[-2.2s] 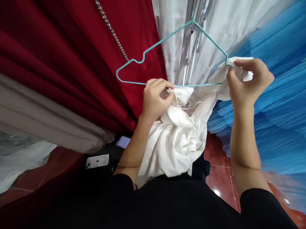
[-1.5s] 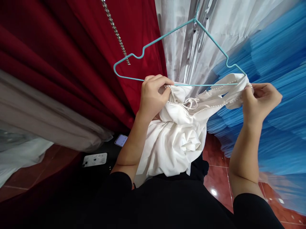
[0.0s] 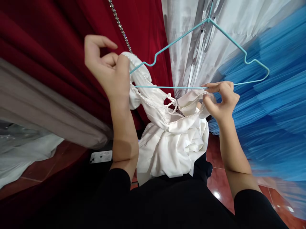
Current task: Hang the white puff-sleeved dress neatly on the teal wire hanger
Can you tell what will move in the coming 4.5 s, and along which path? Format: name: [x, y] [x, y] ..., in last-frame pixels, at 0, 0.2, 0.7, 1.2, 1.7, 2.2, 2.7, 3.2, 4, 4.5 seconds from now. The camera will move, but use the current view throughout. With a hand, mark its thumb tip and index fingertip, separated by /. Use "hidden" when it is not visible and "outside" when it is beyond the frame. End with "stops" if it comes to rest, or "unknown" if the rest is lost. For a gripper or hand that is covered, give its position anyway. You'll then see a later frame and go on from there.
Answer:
white puff-sleeved dress: [173, 130] [174, 130] [180, 132] [182, 130] [182, 129] [181, 130] [176, 128] [179, 133] [184, 132] [180, 131]
teal wire hanger: [202, 59] [202, 58] [202, 59] [200, 58] [195, 58] [200, 56] [201, 57] [198, 57] [195, 58] [192, 58]
left hand: [126, 44]/[117, 53] [150, 37]/[139, 37] [188, 87]/[199, 90] [186, 87]/[197, 91] [183, 88]/[194, 89] [183, 79]/[192, 82] [135, 49]/[132, 54] [173, 97]/[174, 95] [179, 88]/[183, 88] [174, 87]/[179, 88]
right hand: [205, 95]/[206, 95] [204, 95]/[206, 96] [198, 98]/[199, 97] [273, 85]/[291, 81] [257, 57]/[262, 52] [191, 91]/[190, 81] [194, 92]/[187, 88] [191, 93]/[185, 87] [230, 71]/[237, 62] [257, 71]/[259, 67]

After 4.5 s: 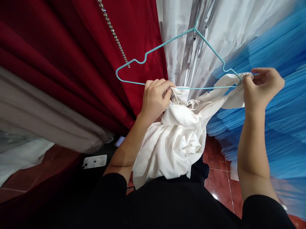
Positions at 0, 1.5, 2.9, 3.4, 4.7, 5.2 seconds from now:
teal wire hanger: [186, 62] [194, 63] [195, 62] [192, 62] [188, 61] [191, 62]
left hand: [170, 90]/[174, 91] [118, 74]/[112, 74] [182, 91]/[190, 94] [180, 91]/[188, 94] [177, 91]/[185, 94] [181, 91]/[188, 94]
right hand: [246, 75]/[248, 71] [203, 92]/[200, 91] [256, 76]/[265, 76] [256, 76]/[265, 67] [230, 72]/[226, 73] [188, 91]/[186, 80]

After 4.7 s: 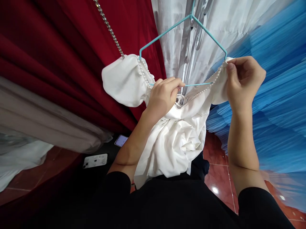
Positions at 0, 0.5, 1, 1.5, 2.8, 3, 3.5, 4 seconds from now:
white puff-sleeved dress: [176, 129] [175, 130] [171, 129] [172, 131] [175, 130] [174, 131] [175, 133] [169, 130]
teal wire hanger: [185, 55] [189, 56] [194, 56] [188, 55] [181, 54] [184, 54] [190, 55] [195, 56]
left hand: [175, 88]/[183, 91] [179, 88]/[187, 90] [132, 55]/[134, 53] [149, 89]/[149, 88] [161, 83]/[171, 85] [164, 84]/[173, 85] [166, 88]/[173, 90] [114, 70]/[108, 73]
right hand: [230, 66]/[226, 67] [186, 87]/[183, 76] [191, 89]/[183, 84] [189, 89]/[179, 83] [245, 70]/[243, 68] [220, 93]/[220, 93] [194, 88]/[191, 85] [198, 89]/[196, 86]

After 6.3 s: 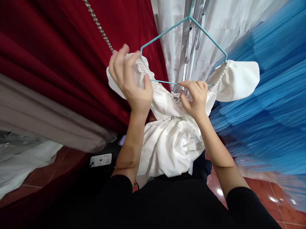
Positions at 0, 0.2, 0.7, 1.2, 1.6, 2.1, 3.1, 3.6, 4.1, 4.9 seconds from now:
teal wire hanger: [185, 55] [190, 56] [192, 56] [188, 55] [189, 57] [183, 55] [187, 56] [193, 56] [194, 56] [186, 57]
left hand: [149, 74]/[144, 58] [135, 63]/[139, 57] [124, 63]/[133, 55] [163, 97]/[169, 96] [168, 91]/[177, 86] [163, 87]/[168, 86] [167, 89]/[174, 87] [129, 86]/[121, 86] [152, 56]/[149, 49] [174, 87]/[185, 89]
right hand: [183, 90]/[176, 85] [187, 90]/[181, 86] [191, 91]/[184, 85] [189, 92]/[181, 84] [194, 90]/[188, 81] [228, 68]/[226, 63] [199, 88]/[195, 86] [203, 88]/[198, 87] [202, 91]/[199, 89] [263, 72]/[266, 75]

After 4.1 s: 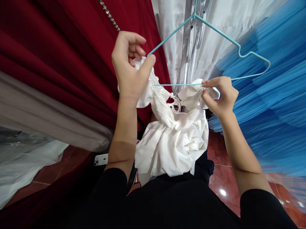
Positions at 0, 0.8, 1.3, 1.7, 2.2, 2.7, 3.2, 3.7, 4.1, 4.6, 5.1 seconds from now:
white puff-sleeved dress: [173, 130] [179, 128] [178, 128] [178, 127] [174, 128] [176, 131] [179, 129] [179, 130] [180, 130] [176, 130] [173, 130]
teal wire hanger: [195, 55] [187, 56] [187, 55] [188, 54] [192, 54] [187, 53] [188, 54] [183, 54] [192, 54] stops
left hand: [152, 56]/[149, 49] [175, 87]/[186, 88] [175, 86]/[185, 88] [157, 76]/[168, 72] [120, 56]/[119, 57] [168, 94]/[171, 96] [168, 87]/[175, 84] [165, 85]/[172, 84] [171, 86]/[179, 85] [150, 100]/[148, 97] [137, 42]/[124, 47]
right hand: [203, 90]/[200, 87] [266, 69]/[270, 72] [216, 67]/[214, 66] [188, 89]/[182, 84] [195, 88]/[187, 84] [191, 90]/[183, 83] [226, 70]/[236, 57] [253, 70]/[252, 66] [201, 94]/[198, 93] [199, 87]/[197, 88] [197, 89]/[197, 90]

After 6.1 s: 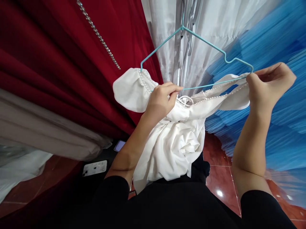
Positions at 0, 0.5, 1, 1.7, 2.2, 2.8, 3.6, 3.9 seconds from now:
white puff-sleeved dress: [174, 132] [174, 132] [174, 131] [167, 130] [173, 133] stops
teal wire hanger: [184, 62] [179, 62] [180, 61] [180, 62] [180, 61] [177, 61] [180, 61] [183, 62]
left hand: [175, 92]/[182, 94] [170, 92]/[179, 92] [169, 89]/[178, 90] [102, 65]/[93, 68] [166, 91]/[169, 89] [162, 90]/[168, 88] [162, 90]/[169, 88] [165, 93]/[171, 91]
right hand: [251, 77]/[258, 77] [237, 59]/[242, 53] [179, 95]/[175, 85] [181, 95]/[173, 89] [182, 97]/[174, 89] [221, 66]/[220, 63] [193, 98]/[192, 95] [193, 87]/[191, 84]

